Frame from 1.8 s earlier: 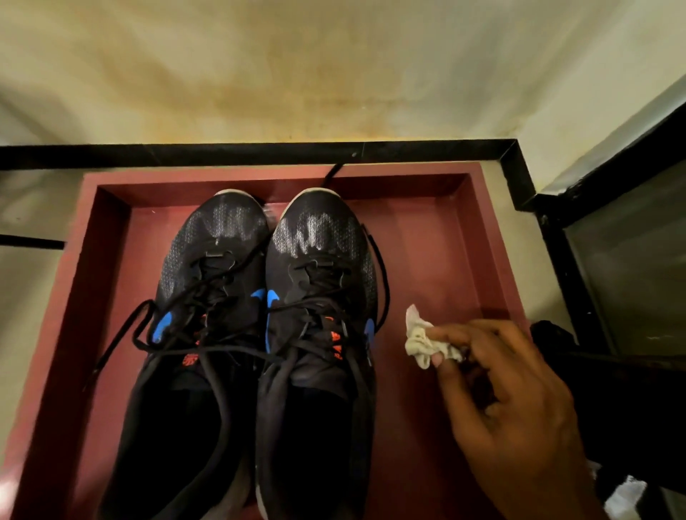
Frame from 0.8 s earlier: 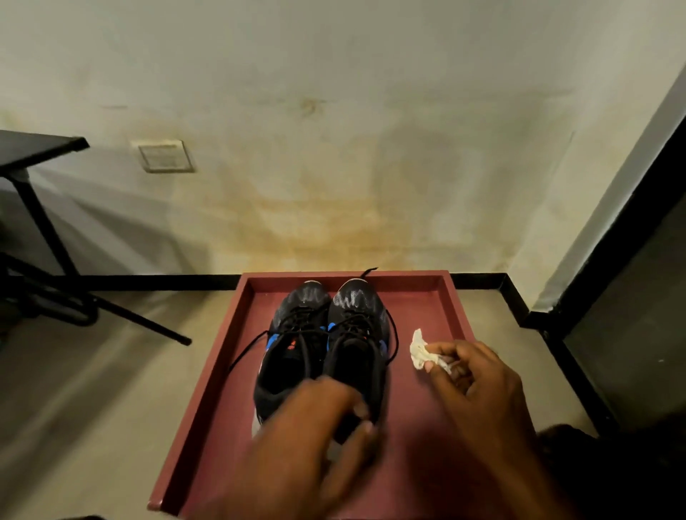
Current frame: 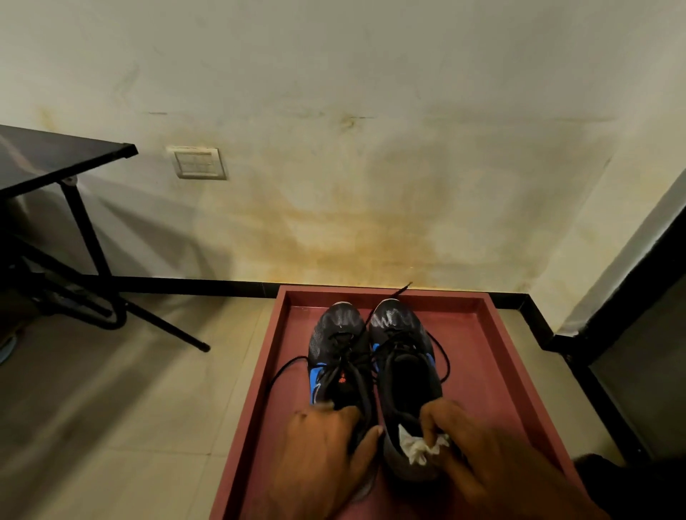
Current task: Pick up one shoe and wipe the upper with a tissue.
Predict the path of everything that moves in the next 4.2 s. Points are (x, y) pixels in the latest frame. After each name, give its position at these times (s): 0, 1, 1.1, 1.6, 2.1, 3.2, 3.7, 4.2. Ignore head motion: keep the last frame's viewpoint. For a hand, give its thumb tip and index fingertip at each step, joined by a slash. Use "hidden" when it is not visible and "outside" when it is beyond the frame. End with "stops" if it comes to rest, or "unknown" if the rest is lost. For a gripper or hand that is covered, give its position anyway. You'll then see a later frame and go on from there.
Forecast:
black sneaker with blue swoosh: (341, 381) (331, 388) (332, 361) (227, 322) (391, 427) (383, 471) (412, 497) (393, 494)
black sneaker with blue swoosh: (405, 381) (481, 391) (468, 391) (472, 376) (453, 334) (408, 380) stops
crumpled white tissue: (418, 445) (542, 442) (527, 440) (522, 418) (514, 427) (513, 369) (496, 444) outside
left hand: (386, 417)/(359, 420) (332, 372)/(316, 390) (327, 356)/(312, 374) (219, 328)/(202, 338) (345, 424)/(329, 430) (355, 465)/(336, 456) outside/(421, 444) outside/(407, 427)
right hand: (432, 449)/(431, 446) (532, 438)/(549, 447) (521, 443)/(535, 448) (519, 413)/(527, 425) (486, 424)/(483, 400) (533, 380)/(526, 369) (510, 446)/(509, 433) outside

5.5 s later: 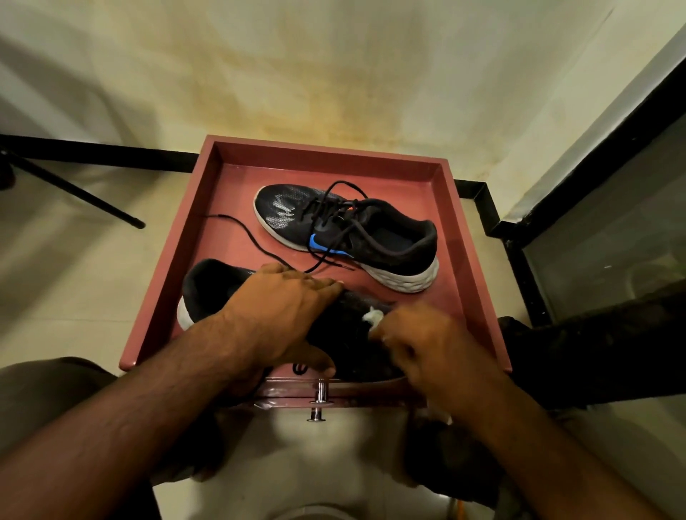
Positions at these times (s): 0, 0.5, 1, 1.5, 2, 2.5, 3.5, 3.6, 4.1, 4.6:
crumpled white tissue: (374, 318) (362, 371) (382, 327) (392, 309) (402, 290) (392, 312) (380, 310) (390, 287) (378, 304) (322, 292)
left hand: (340, 366)/(348, 279) (338, 368)/(356, 280) (343, 361)/(345, 283) (354, 355)/(349, 274) (353, 353)/(352, 265) (344, 362)/(348, 277) (346, 357)/(331, 290) (345, 352)/(332, 287) (326, 355)/(309, 273) (326, 348)/(303, 290)
right hand: (388, 342)/(371, 332) (362, 379)/(353, 358) (389, 332)/(389, 322) (398, 310)/(404, 301) (414, 296)/(404, 287) (407, 315)/(405, 317) (381, 314)/(380, 306) (409, 290)/(400, 280) (379, 315)/(376, 311) (336, 288)/(329, 297)

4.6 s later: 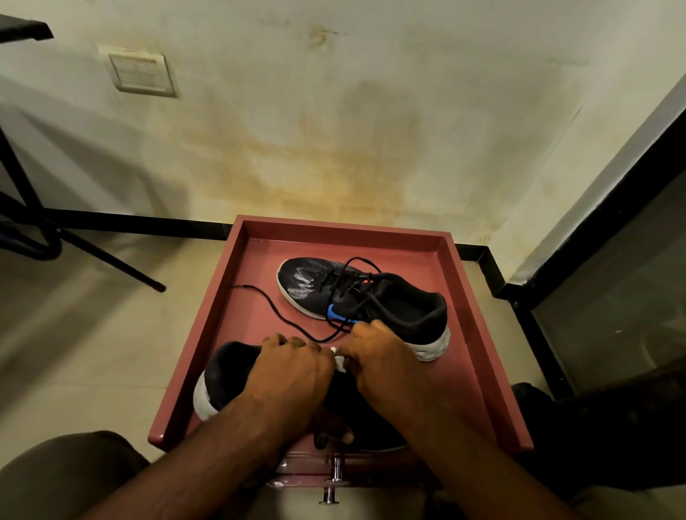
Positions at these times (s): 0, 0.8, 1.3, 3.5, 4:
crumpled white tissue: (340, 361) (380, 384) (355, 364) (403, 388) (409, 386)
left hand: (345, 420)/(322, 360) (343, 430)/(320, 362) (339, 387)/(326, 355) (349, 427)/(324, 351) (347, 431)/(322, 352)
right hand: (353, 358)/(347, 367) (382, 390)/(371, 377) (356, 354)/(356, 353) (422, 386)/(399, 383) (426, 381)/(414, 388)

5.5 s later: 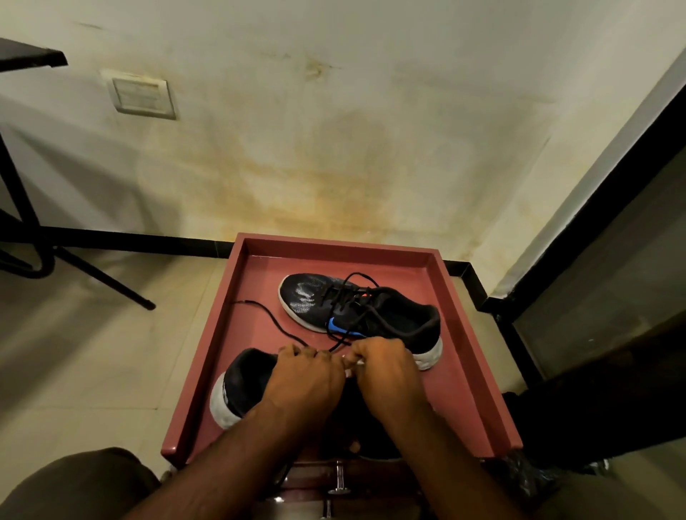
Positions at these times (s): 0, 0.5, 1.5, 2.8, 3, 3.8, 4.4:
black sneaker with blue swoosh: (346, 405) (349, 406) (340, 402) (340, 408) (346, 403) (331, 412) (332, 404)
crumpled white tissue: (353, 366) (385, 391) (386, 398) (353, 372) (398, 396) (411, 380) hidden
left hand: (334, 371)/(329, 358) (352, 422)/(328, 361) (351, 435)/(320, 363) (360, 438)/(331, 376) (365, 441)/(334, 374) (332, 358)/(311, 340) (305, 356)/(278, 366)
right hand: (363, 363)/(351, 363) (415, 382)/(394, 383) (395, 390)/(385, 390) (353, 366)/(348, 372) (403, 375)/(399, 382) (417, 377)/(412, 380) (441, 389)/(434, 382)

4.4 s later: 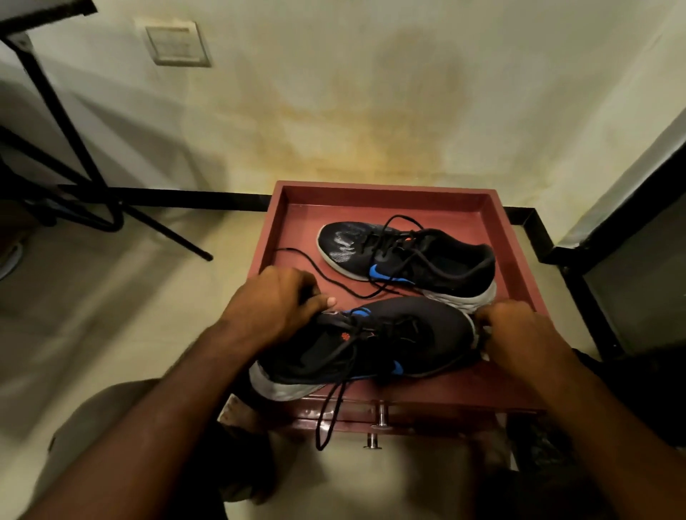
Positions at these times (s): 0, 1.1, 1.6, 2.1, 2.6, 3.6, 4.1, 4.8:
black sneaker with blue swoosh: (362, 343) (354, 344) (357, 326) (363, 330) (358, 322) (368, 318) (369, 352) (414, 325)
crumpled white tissue: hidden (386, 328) (343, 358) (300, 380) (347, 338) (426, 265) (370, 319) (336, 346)
left hand: (336, 297)/(309, 306) (335, 317)/(350, 306) (341, 328)/(352, 300) (338, 321)/(353, 297) (340, 319)/(353, 292) (342, 316)/(344, 288) (342, 377)/(348, 289) (329, 372)/(346, 282)
right hand: (482, 335)/(475, 328) (392, 327)/(391, 320) (353, 352)/(354, 352) (316, 379)/(317, 384) (364, 327)/(364, 331) (437, 275)/(440, 271) (392, 318)/(384, 308) (343, 342)/(334, 329)

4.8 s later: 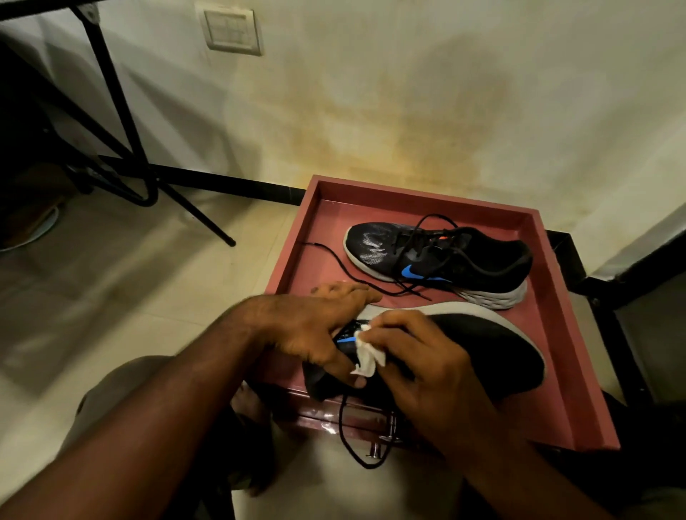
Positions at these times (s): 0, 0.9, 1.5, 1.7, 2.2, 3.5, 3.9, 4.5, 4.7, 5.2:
black sneaker with blue swoosh: (450, 343) (428, 338) (415, 348) (407, 347) (416, 355) (391, 363) (399, 346) (400, 348) stops
crumpled white tissue: (368, 354) (369, 342) (340, 365) (391, 363) (331, 368) (403, 336) (383, 351) (396, 353) (432, 347) (399, 349)
left hand: (356, 379)/(382, 288) (330, 412)/(363, 284) (319, 416)/(363, 290) (322, 416)/(362, 290) (311, 408)/(361, 286) (318, 425)/(364, 298) (337, 416)/(366, 297) (354, 382)/(361, 302) (363, 378)/(367, 287) (390, 383)/(416, 300)
right hand: (375, 351)/(368, 335) (370, 358)/(368, 348) (359, 379)/(348, 366) (395, 367)/(392, 363) (338, 383)/(327, 366) (396, 333)/(411, 329) (388, 354)/(405, 350) (397, 354)/(414, 350) (435, 347)/(466, 338) (398, 355)/(395, 334)

